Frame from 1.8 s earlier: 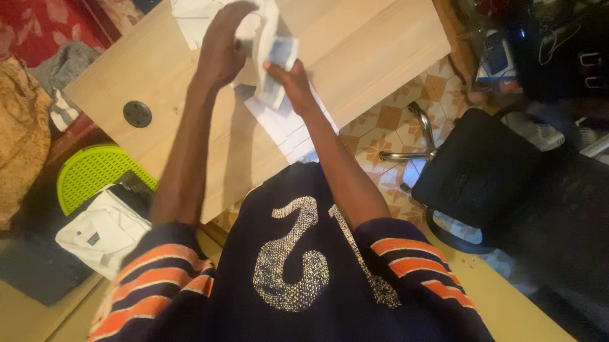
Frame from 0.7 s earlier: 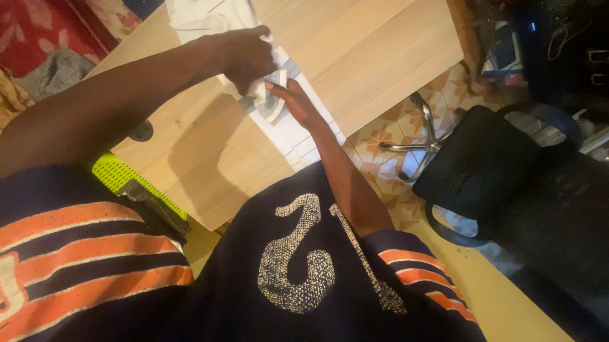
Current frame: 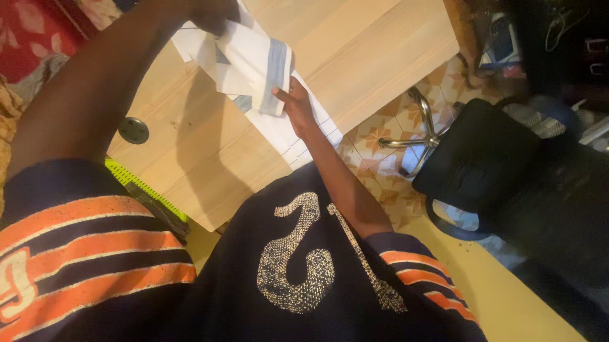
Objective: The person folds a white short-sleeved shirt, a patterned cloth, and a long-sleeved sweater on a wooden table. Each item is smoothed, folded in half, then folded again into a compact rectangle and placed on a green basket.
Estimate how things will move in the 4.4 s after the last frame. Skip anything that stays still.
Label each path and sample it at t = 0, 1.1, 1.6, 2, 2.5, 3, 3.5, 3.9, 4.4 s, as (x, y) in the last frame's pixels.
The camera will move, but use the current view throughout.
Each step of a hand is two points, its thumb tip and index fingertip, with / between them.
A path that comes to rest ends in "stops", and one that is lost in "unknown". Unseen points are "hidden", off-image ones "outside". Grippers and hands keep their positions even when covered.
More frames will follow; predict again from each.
white striped short-sleeved shirt: (265, 85) (258, 82) (246, 79) (258, 96) (266, 115) (269, 134) (307, 100) (308, 99) (280, 101)
left hand: (223, 33)/(227, 27) (234, 44)/(235, 31) (241, 42)/(231, 30) (257, 94)/(255, 74) (263, 121)/(249, 93) (265, 146)/(237, 136) (318, 142)/(281, 128) (303, 136)/(279, 110) (330, 131)/(301, 99)
right hand: (271, 91)/(273, 77) (272, 84)/(274, 66) (252, 114)/(257, 78) (289, 145)/(300, 115) (319, 172)/(327, 158) (372, 138)/(365, 127) (393, 13)/outside (390, 56)/(387, 37) (414, 76)/(407, 72)

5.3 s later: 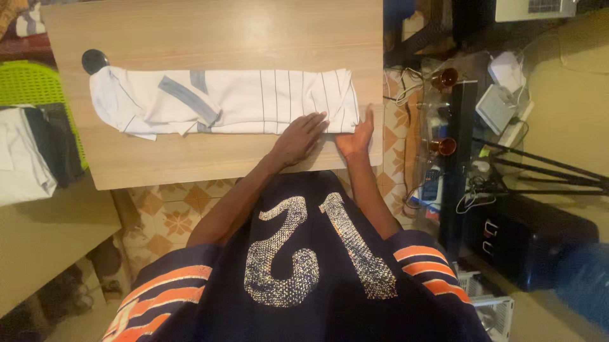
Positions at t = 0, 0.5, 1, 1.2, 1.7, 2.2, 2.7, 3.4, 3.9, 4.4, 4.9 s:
white striped short-sleeved shirt: (226, 102) (224, 99) (221, 103) (223, 101) (221, 101) (218, 101) (216, 101) (199, 111) (211, 103) (208, 106) (210, 107)
left hand: (319, 139)/(325, 121) (316, 123)/(317, 99) (314, 126)/(321, 100) (313, 125)/(314, 99) (311, 115)/(312, 109) (323, 113)/(323, 83) (326, 120)/(328, 96) (261, 98)/(267, 91) (246, 105)/(239, 96) (234, 106)/(218, 86) (259, 121)/(248, 92)
right hand: (369, 106)/(345, 99) (335, 92)/(345, 95) (338, 66)/(346, 68) (348, 63)/(355, 60) (341, 93)/(354, 87) (347, 108)/(362, 106) (339, 101)/(345, 105) (255, 122)/(265, 94) (247, 128)/(245, 117) (256, 114)/(271, 88) (250, 117)/(272, 83)

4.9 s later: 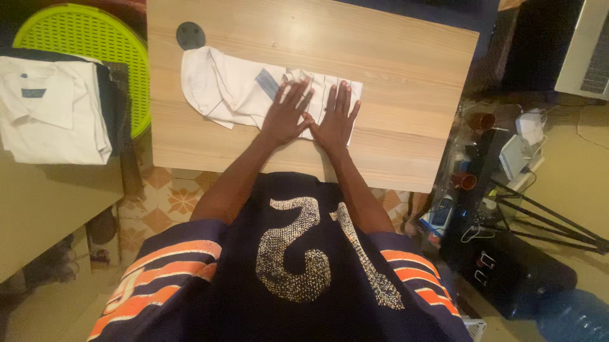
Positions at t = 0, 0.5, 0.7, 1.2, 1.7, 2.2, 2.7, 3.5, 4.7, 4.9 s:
white striped short-sleeved shirt: (269, 95) (268, 93) (268, 95) (266, 95) (268, 95) (266, 97) (293, 107) (266, 97) (321, 113) (324, 129)
left hand: (314, 120)/(312, 89) (296, 112)/(287, 93) (291, 106)/(276, 96) (285, 95)/(275, 95) (278, 93)/(267, 87) (280, 96)/(270, 77) (322, 126)/(321, 104) (239, 101)/(232, 98) (291, 110)/(271, 85) (300, 121)/(287, 104)
right hand: (305, 113)/(336, 86) (339, 108)/(360, 101) (343, 104)/(347, 111) (343, 103)/(347, 116) (344, 105)/(344, 113) (333, 112)/(335, 115) (362, 117)/(360, 110) (268, 119)/(271, 113) (348, 119)/(346, 104) (349, 123)/(345, 116)

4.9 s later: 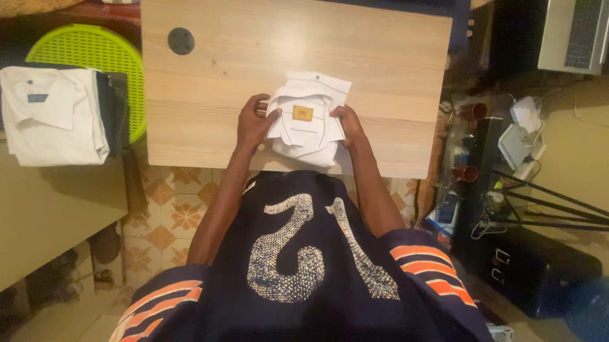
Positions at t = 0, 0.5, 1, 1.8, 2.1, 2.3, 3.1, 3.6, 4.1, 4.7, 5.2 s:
white striped short-sleeved shirt: (306, 119) (310, 127) (307, 130) (308, 125) (307, 122) (308, 121) (296, 127) (272, 148) (227, 173) (171, 172) (126, 158)
left hand: (281, 111)/(267, 96) (295, 105)/(289, 100) (287, 100)/(289, 108) (288, 97)/(285, 94) (289, 98)/(281, 90) (290, 102)/(284, 90) (274, 117)/(282, 120) (243, 147)/(256, 139) (173, 191)/(194, 177) (98, 208)/(120, 190) (62, 191)/(45, 170)
right hand: (331, 113)/(328, 106) (331, 110)/(340, 96) (330, 100)/(328, 97) (330, 112)/(333, 103) (330, 108)/(335, 103) (332, 105)/(337, 101) (317, 130)/(317, 125) (292, 143)/(285, 134) (234, 177)/(229, 171) (158, 183)/(155, 175) (100, 170)/(101, 154)

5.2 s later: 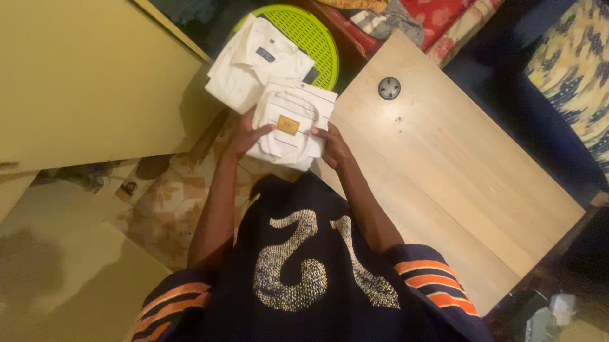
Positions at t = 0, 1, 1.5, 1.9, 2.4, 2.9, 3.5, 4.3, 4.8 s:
white striped short-sleeved shirt: (291, 124) (298, 94) (299, 102) (293, 112) stops
orange patterned cloth shorts: (352, 4) (352, 4) (352, 4) (352, 4) outside outside outside outside outside
left hand: (274, 127)/(271, 103) (292, 102)/(294, 78) (306, 119)/(307, 90) (305, 122)/(306, 94) (305, 119)/(307, 93) (308, 113)/(310, 92) (335, 98)/(336, 92) (397, 196)/(404, 197) (422, 209)/(426, 210)
right hand: (312, 130)/(308, 117) (315, 93)/(338, 68) (319, 98)/(333, 81) (340, 71)/(348, 63) (399, 7)/outside (371, 33)/(375, 31) (448, 68)/(453, 39) outside/(496, 328) outside

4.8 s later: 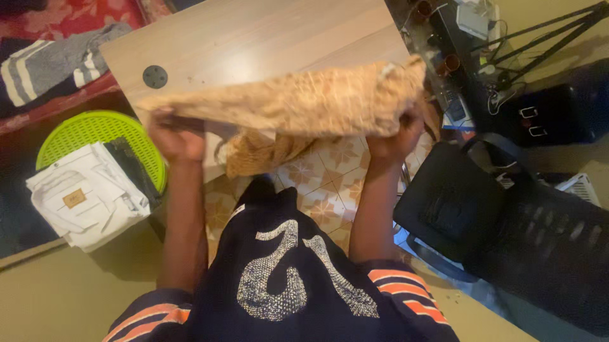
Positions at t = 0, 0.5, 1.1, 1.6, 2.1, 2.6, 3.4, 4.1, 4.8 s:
orange patterned cloth shorts: (290, 106) (162, 24) (216, 65) (226, 83) (214, 79) (216, 75) (214, 67) (206, 68) (211, 65)
left hand: (164, 114)/(164, 110) outside (180, 160)/(186, 152) (186, 175)/(188, 174) (180, 186)/(176, 191) (170, 160)/(162, 158) (130, 54)/(133, 55) (142, 110)/(139, 109) (152, 98)/(155, 104)
right hand: (411, 104)/(398, 84) outside (345, 57)/(349, 52) (337, 91)/(337, 93) (307, 65)/(309, 64) (296, 47)/(299, 40) (250, 69)/(250, 68) (274, 27)/(272, 24) outside

